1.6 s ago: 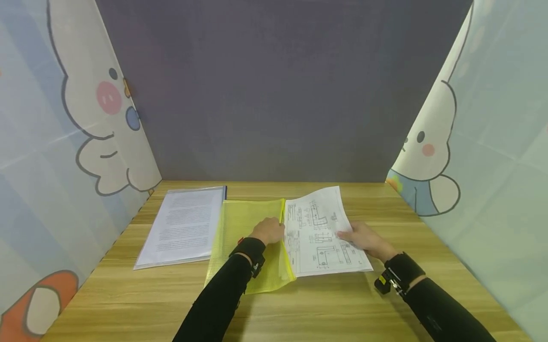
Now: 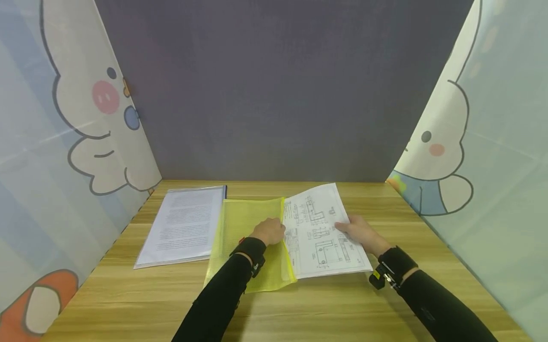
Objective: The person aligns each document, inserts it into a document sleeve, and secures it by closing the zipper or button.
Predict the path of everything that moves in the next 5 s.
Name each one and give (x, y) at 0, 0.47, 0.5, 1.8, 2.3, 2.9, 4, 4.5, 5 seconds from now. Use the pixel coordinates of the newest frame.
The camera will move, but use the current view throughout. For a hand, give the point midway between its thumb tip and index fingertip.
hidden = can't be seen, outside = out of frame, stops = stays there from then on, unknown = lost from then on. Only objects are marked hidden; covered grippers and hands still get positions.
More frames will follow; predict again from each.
stack of white technical drawing sheets: (318, 232) (314, 235) (314, 235) (304, 238) (302, 238) (302, 237) (295, 239) stops
right hand: (337, 224) (332, 225) (332, 225) (320, 228) (321, 231) (328, 233) (321, 237) (318, 237) (323, 237)

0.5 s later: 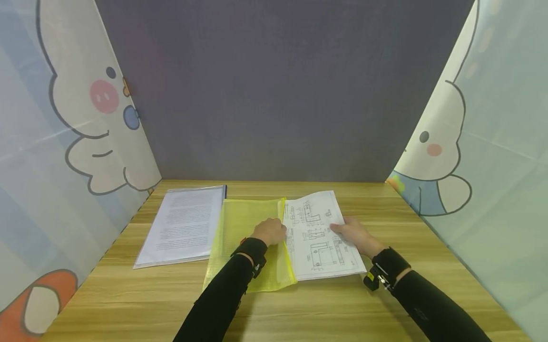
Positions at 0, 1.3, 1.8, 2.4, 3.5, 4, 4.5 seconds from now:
stack of white technical drawing sheets: (313, 235) (304, 238) (302, 238) (302, 237) (295, 240) stops
right hand: (332, 225) (320, 228) (321, 231) (328, 233) (321, 237) (318, 237) (323, 237)

